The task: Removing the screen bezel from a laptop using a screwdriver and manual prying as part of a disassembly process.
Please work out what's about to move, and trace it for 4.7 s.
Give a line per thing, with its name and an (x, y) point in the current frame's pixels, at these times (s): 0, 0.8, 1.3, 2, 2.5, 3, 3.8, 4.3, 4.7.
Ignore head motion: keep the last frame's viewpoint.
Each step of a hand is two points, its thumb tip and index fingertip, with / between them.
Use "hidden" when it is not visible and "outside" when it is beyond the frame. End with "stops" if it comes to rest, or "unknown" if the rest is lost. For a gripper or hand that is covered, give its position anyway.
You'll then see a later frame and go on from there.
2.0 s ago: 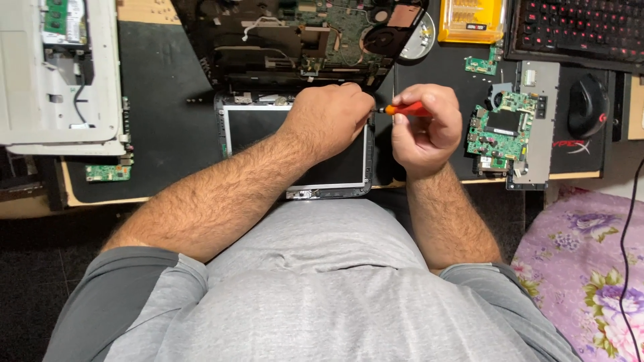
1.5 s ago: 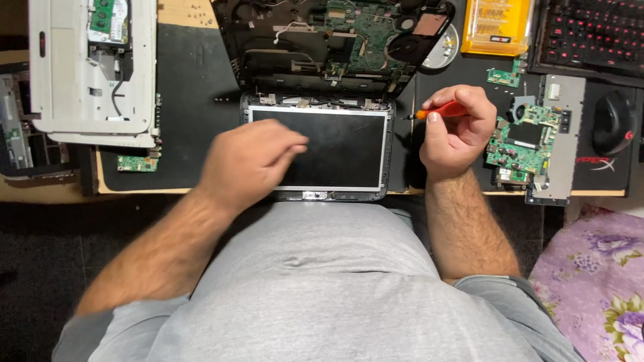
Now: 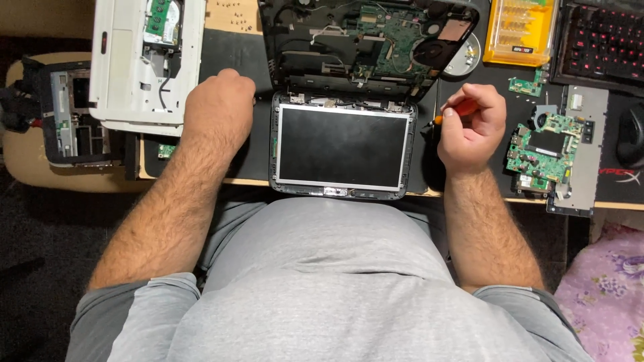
orange-handled screwdriver: (456, 112) (455, 109) (455, 109) (454, 111) (449, 110) (444, 112) stops
left hand: (240, 99)/(240, 111) (226, 89)/(236, 87) (238, 57)/(240, 66) (229, 148)/(232, 145) (99, 148)/(100, 144) (151, 153)/(157, 149) (153, 145)/(152, 140) (152, 145)/(151, 139) (150, 144)/(150, 144)
right hand: (449, 105)/(467, 89) (450, 108)/(459, 90) (452, 107)/(463, 90) (443, 108)/(450, 90) (440, 109)/(443, 90) (435, 109)/(437, 92) (428, 111)/(432, 93) (428, 110)/(432, 93) (433, 112)/(434, 94)

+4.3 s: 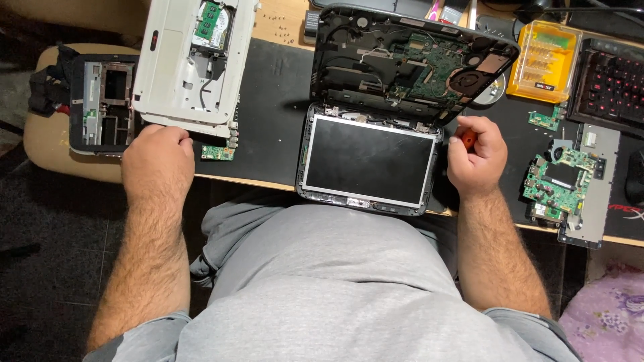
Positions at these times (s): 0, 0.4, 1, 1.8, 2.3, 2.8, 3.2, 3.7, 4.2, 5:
left hand: (186, 142)/(185, 137) (185, 141)/(184, 141) (177, 147)/(184, 151) (243, 149)/(241, 140) (270, 121)/(285, 120) (219, 115)/(221, 114) (176, 151)/(175, 150) (177, 139)/(178, 141) (179, 139)/(181, 140) (173, 139)/(173, 141)

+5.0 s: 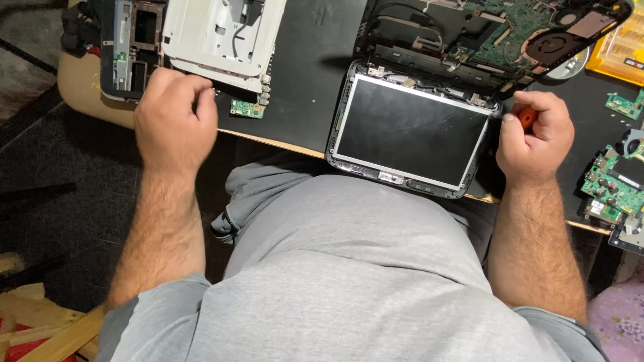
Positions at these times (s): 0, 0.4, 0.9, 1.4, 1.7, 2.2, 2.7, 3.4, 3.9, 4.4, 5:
orange-handled screwdriver: (525, 117) (526, 117) (524, 115) (520, 116) (522, 116) (521, 116) (521, 117) (520, 117) (552, 121) (398, 158) (341, 144)
left hand: (204, 88)/(204, 91) (307, 110)/(298, 114) (298, 108)/(302, 119) (209, 119)/(212, 112) (221, 130)/(221, 130) (219, 124)/(218, 126) (207, 115)/(204, 117) (207, 100)/(205, 102) (232, 118)/(237, 121) (331, 150)/(330, 133) (327, 151)/(323, 145)
right hand: (512, 116)/(518, 98) (514, 115)/(519, 98) (511, 115)/(516, 97) (508, 116)/(511, 98) (510, 116)/(513, 97) (508, 118)/(511, 99) (508, 118)/(512, 100) (507, 117)/(510, 100) (542, 122)/(549, 105) (387, 162)/(385, 146) (336, 149)/(331, 135)

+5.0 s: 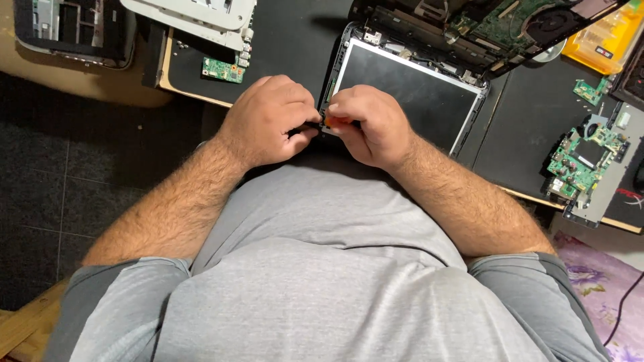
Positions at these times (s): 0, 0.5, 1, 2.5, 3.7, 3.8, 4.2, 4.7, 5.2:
left hand: (316, 127)/(313, 121) (317, 130)/(312, 123) (317, 130)/(311, 122) (334, 130)/(313, 123) (334, 130)/(328, 126) (325, 128)/(322, 130) (332, 129)/(322, 124) (331, 131)/(316, 130) (330, 135)/(315, 128)
right hand: (331, 126)/(327, 109) (310, 138)/(315, 114) (331, 130)/(312, 110) (327, 141)/(309, 130) (336, 140)/(314, 128) (341, 137)/(315, 126) (321, 136)/(315, 117) (326, 138)/(311, 133) (320, 144)/(308, 135)

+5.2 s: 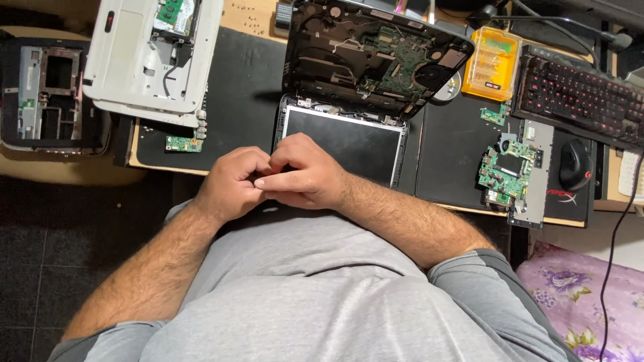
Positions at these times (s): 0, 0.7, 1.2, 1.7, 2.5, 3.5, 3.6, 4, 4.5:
orange-handled screwdriver: (270, 173) (280, 162) (287, 157) (291, 155) stops
left hand: (281, 183)/(267, 179) (270, 183)/(267, 170) (275, 170)/(272, 169) (268, 166)/(270, 168) (154, 152)/(150, 147) (150, 151)/(149, 148) (150, 150)/(150, 149) (141, 141)/(142, 140) (143, 141)/(145, 138)
right hand: (268, 190)/(254, 184) (278, 166)/(270, 148) (287, 161)/(288, 143) (289, 158)/(289, 143) stops

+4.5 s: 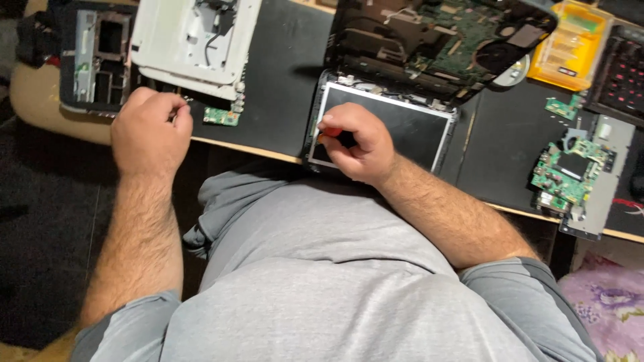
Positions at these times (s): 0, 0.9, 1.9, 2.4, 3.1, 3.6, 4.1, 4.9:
orange-handled screwdriver: (329, 132) (502, 111) (473, 181) (468, 185) (463, 187) (455, 188) (463, 188) (466, 190)
left hand: (181, 109)/(183, 107) (218, 134)/(224, 145) (382, 189)/(392, 176) (394, 192)/(394, 182) (393, 194)/(395, 184) (392, 196)/(392, 188) (334, 110)/(341, 107) (322, 123)/(328, 91)
right hand: (326, 136)/(326, 121) (492, 116)/(540, 102) (462, 183)/(489, 171) (455, 184)/(477, 177) (449, 185)/(472, 181) (447, 189)/(462, 182) (456, 190)/(478, 184) (459, 192)/(479, 185)

